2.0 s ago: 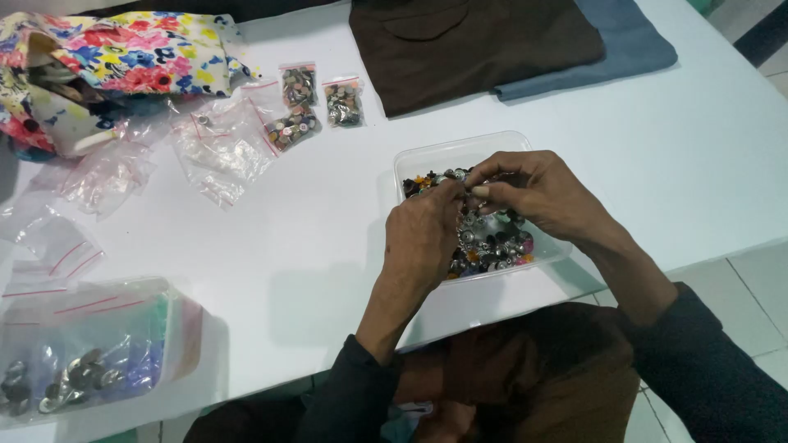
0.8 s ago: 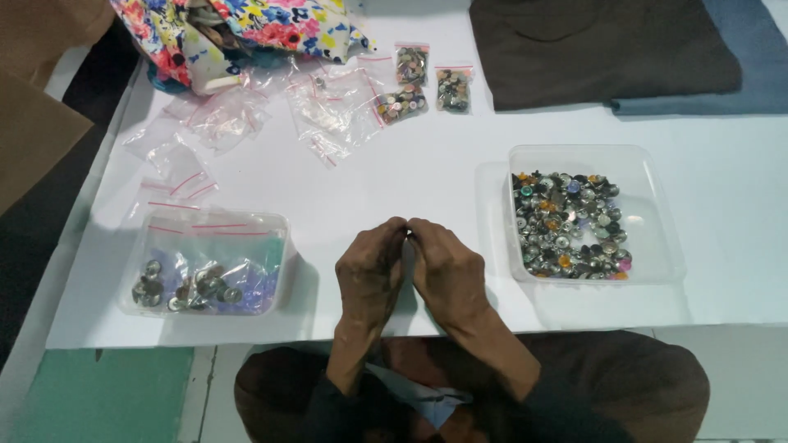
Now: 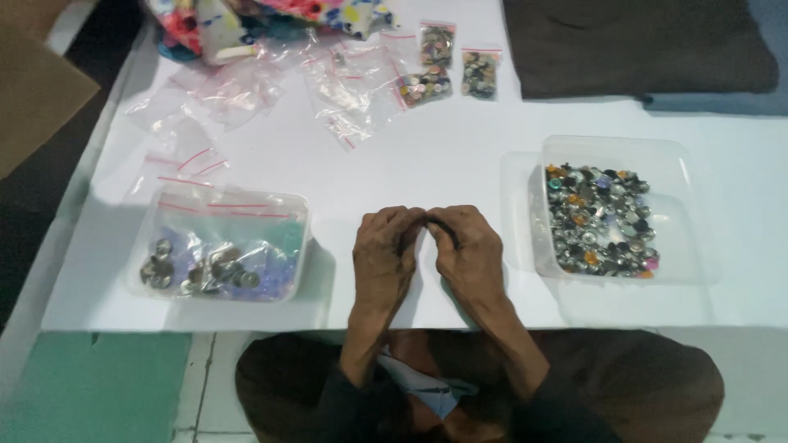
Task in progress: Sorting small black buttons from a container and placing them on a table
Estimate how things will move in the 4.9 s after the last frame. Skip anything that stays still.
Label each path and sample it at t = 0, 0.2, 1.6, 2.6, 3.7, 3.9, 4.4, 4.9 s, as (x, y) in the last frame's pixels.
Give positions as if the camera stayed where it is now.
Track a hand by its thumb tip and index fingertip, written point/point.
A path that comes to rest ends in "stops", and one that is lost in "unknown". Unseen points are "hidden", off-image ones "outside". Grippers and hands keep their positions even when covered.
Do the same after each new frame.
left hand: (414, 229)/(424, 213) (414, 230)/(430, 210) (567, 221)/(574, 217) (581, 221)/(597, 208) (573, 225)/(612, 199) (575, 226)/(611, 207) (594, 225)/(617, 211) (613, 222)/(622, 204)
right hand: (431, 221)/(427, 213) (433, 219)/(430, 209) (639, 192)/(629, 175) (623, 231)/(616, 221) (659, 254)/(649, 254) (649, 253)/(648, 260) (687, 207)/(675, 213) (647, 212)/(621, 230)

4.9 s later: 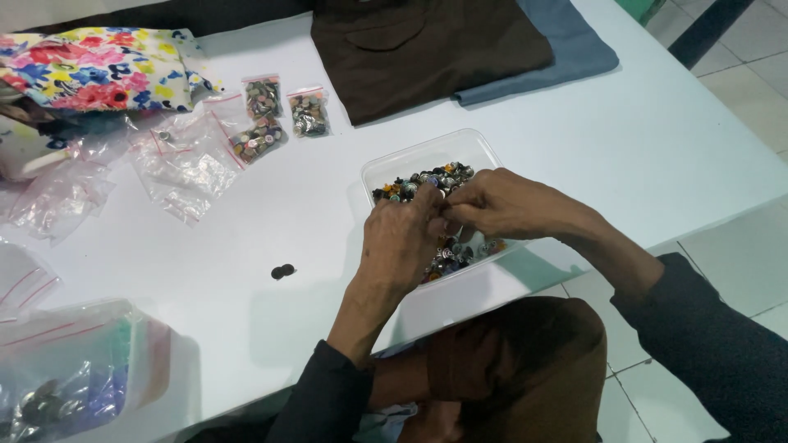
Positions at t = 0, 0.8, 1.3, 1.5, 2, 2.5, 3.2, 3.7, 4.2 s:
left hand: (436, 224)/(438, 206) (432, 226)/(441, 214) (434, 223)/(443, 212) (437, 222)/(439, 211) (435, 217)/(439, 206) (439, 202)/(447, 192) (279, 298)/(278, 296) (271, 300)/(253, 276) (267, 297)/(267, 275)
right hand: (450, 210)/(444, 229) (476, 219)/(471, 213) (459, 206)/(452, 211) (451, 210)/(441, 216) (456, 203)/(444, 204) (460, 197)/(446, 187) (291, 289)/(287, 285) (287, 287)/(285, 258) (283, 289)/(284, 270)

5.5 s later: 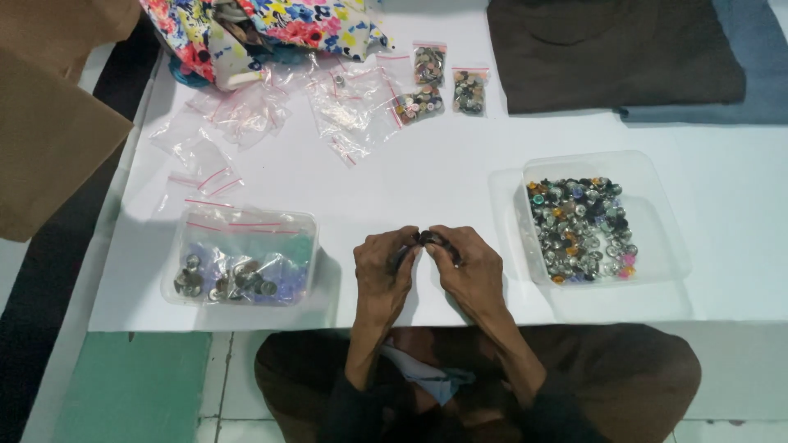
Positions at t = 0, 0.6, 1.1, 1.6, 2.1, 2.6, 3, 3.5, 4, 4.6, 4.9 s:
left hand: (419, 244)/(416, 231) (413, 250)/(415, 227) (413, 252)/(414, 229) (413, 254)/(410, 232) (480, 259)/(480, 247) (557, 221)/(572, 208) (573, 230)/(583, 218) (559, 238)/(566, 227) (565, 245)/(580, 230) stops
right hand: (431, 245)/(433, 230) (431, 244)/(433, 230) (430, 248)/(435, 229) (435, 249)/(445, 226) (610, 244)/(599, 236) (586, 231)/(578, 225) (595, 220)/(578, 221) (606, 233)/(602, 224) (622, 244)/(612, 231) (610, 232)/(603, 226) (627, 217)/(613, 207)

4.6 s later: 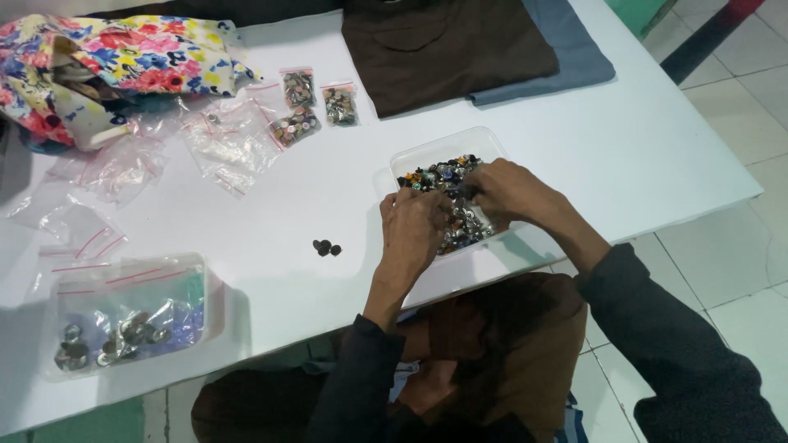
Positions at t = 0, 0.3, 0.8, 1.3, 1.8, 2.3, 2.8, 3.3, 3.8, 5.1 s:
small black button: hidden hidden hidden hidden hidden hidden hidden (383, 260) (325, 266) (320, 262)
small black button: hidden hidden hidden hidden hidden hidden (464, 198) (386, 255) (332, 265) (333, 258)
left hand: (440, 225)/(450, 207) (444, 225)/(451, 205) (441, 228)/(453, 209) (440, 223)/(449, 209) (441, 228)/(451, 210) (442, 225)/(448, 211) (451, 211)/(454, 202) (381, 266)/(380, 262) (323, 273)/(319, 269) (322, 271)/(308, 260)
right hand: (478, 203)/(474, 200) (482, 187)/(473, 182) (480, 215)/(471, 209) (471, 225)/(472, 217) (472, 200)/(460, 189) (470, 197)/(456, 186) (466, 200)/(456, 188) (393, 256)/(384, 250) (338, 262)/(329, 260) (332, 259)/(339, 233)

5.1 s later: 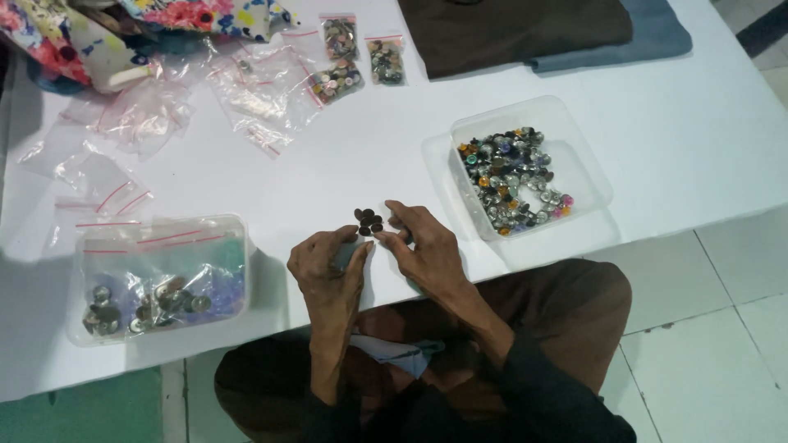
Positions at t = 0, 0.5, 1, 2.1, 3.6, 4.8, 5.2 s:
small black button: hidden hidden hidden hidden (389, 259) (365, 245) (366, 247)
small black button: hidden hidden hidden hidden (417, 264) (378, 241) (378, 246)
left hand: (370, 244)/(356, 231) (455, 237)/(453, 226) (492, 184)/(513, 160) (515, 197)/(519, 186) (384, 264)/(384, 259) (372, 251)/(358, 238) (331, 246)/(331, 229)
right hand: (380, 232)/(388, 203) (516, 200)/(514, 190) (513, 200)/(510, 195) (546, 184)/(524, 190) (420, 261)/(416, 257) (382, 245)/(387, 217) (386, 233)/(389, 212)

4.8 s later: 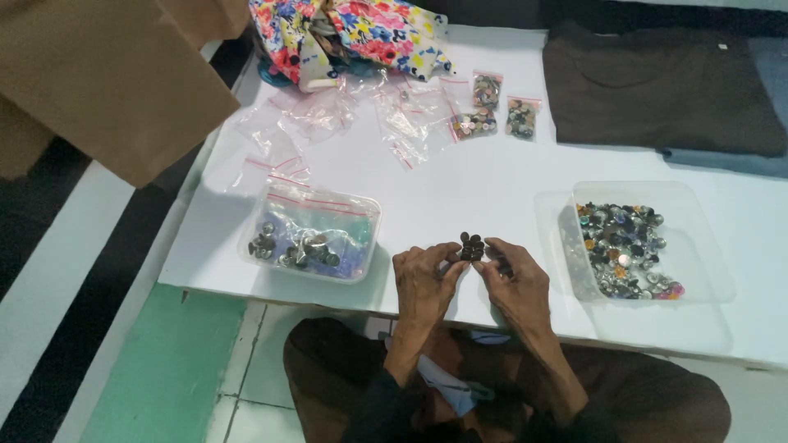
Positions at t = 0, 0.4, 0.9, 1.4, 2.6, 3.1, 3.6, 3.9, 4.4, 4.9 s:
small clear zip bag: (405, 150) (405, 150) (412, 150) (425, 165) (525, 217) (520, 238) (512, 241) (516, 250) (471, 241) (448, 250)
left hand: (469, 263)/(460, 248) (438, 247)/(442, 232) (438, 240)/(425, 201) (426, 230)/(424, 202) (538, 223)/(518, 214) (513, 228)/(514, 233) (503, 245)/(515, 217) (494, 265)/(508, 248) (459, 244)/(464, 247) (436, 245)/(438, 245)
right hand: (476, 262)/(488, 240) (488, 250)/(495, 234) (421, 169)/(415, 150) (436, 164)/(434, 162) (530, 223)/(531, 224) (529, 233)/(543, 223) (531, 246)/(515, 246) (541, 258)/(528, 259) (509, 252)/(489, 235) (495, 246)/(483, 243)

